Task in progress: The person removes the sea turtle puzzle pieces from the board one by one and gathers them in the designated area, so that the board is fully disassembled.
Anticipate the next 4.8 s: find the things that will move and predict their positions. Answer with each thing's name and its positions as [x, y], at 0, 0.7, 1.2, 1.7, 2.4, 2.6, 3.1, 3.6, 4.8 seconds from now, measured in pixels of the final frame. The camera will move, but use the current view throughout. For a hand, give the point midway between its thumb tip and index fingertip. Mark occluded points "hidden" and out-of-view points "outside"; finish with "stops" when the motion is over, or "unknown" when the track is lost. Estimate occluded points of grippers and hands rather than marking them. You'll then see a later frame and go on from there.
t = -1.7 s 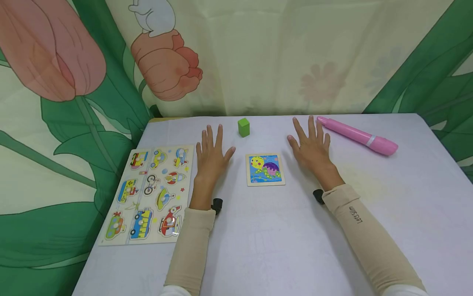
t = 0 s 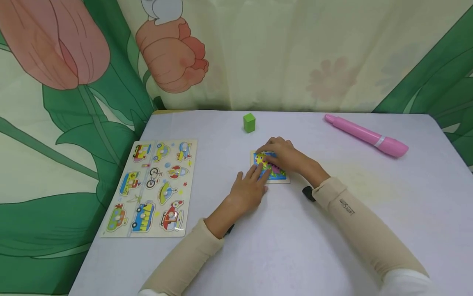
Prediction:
blue corner puzzle piece with yellow patch: [259, 158] [259, 158] [259, 157] [259, 156] [258, 156] [257, 154] [288, 148] [297, 150] hidden
right hand: [263, 157] [260, 157] [260, 157] [260, 156] [259, 156] [261, 152] [291, 144] [302, 146] [277, 152]

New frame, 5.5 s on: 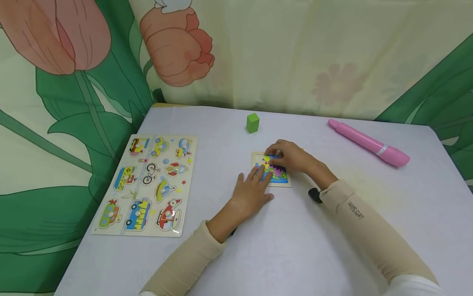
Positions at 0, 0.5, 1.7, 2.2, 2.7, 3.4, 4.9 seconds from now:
yellow and blue edge puzzle piece: [270, 160] [271, 157] [272, 158] [292, 151] [317, 155] [320, 154] [322, 153]
right hand: [270, 159] [270, 158] [276, 158] [299, 150] [323, 151] [326, 150] [285, 158]

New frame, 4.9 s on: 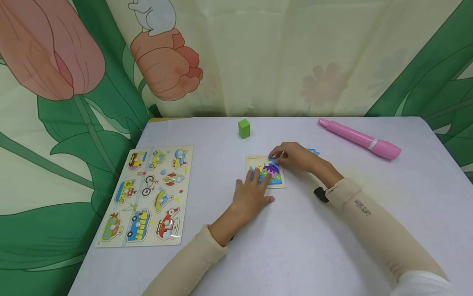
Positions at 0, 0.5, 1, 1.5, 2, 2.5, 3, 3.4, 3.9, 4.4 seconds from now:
blue corner puzzle piece with purple tab: [273, 162] [273, 162] [273, 161] [274, 160] [273, 160] [291, 153] [329, 152] stops
right hand: [277, 160] [273, 163] [273, 164] [274, 164] [275, 159] [295, 149] [332, 148] [332, 148] [313, 148] [267, 161]

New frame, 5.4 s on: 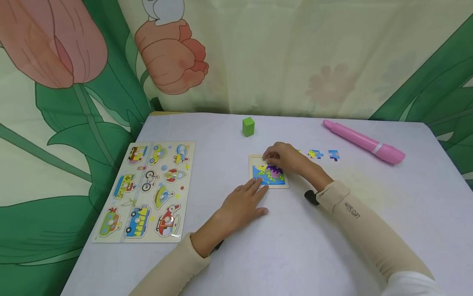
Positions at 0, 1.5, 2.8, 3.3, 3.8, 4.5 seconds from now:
blue puzzle piece with yellow turtle flipper: [259, 171] [259, 168] [299, 168] stops
right hand: [268, 162] [260, 169] [302, 165] [303, 165] [296, 161] [269, 171]

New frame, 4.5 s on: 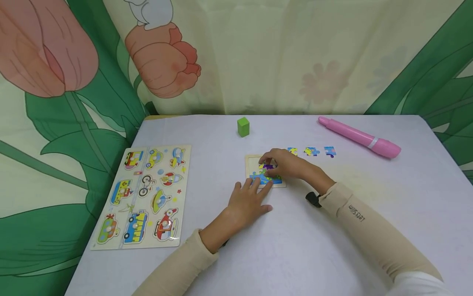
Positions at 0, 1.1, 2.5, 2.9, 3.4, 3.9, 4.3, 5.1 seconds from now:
purple, yellow and green puzzle piece: [266, 169] [265, 167] [314, 166] stops
right hand: [265, 171] [266, 170] [318, 162] [318, 162] [304, 160] [276, 169] [276, 170] [285, 163]

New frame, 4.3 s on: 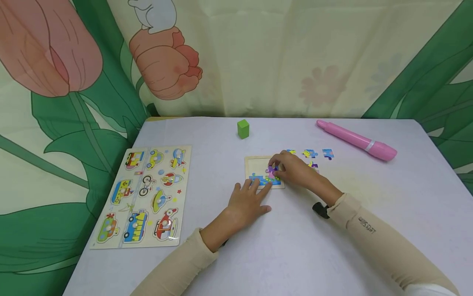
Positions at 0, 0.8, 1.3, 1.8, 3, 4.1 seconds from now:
purple turtle shell puzzle piece: [273, 170] [276, 167] [324, 164] [332, 168] hidden [330, 169]
left hand: [274, 197] [274, 197] [274, 197] [274, 197] [273, 197] [261, 200]
right hand: [275, 171] [284, 164] [329, 162] [337, 165] [322, 163] [275, 166]

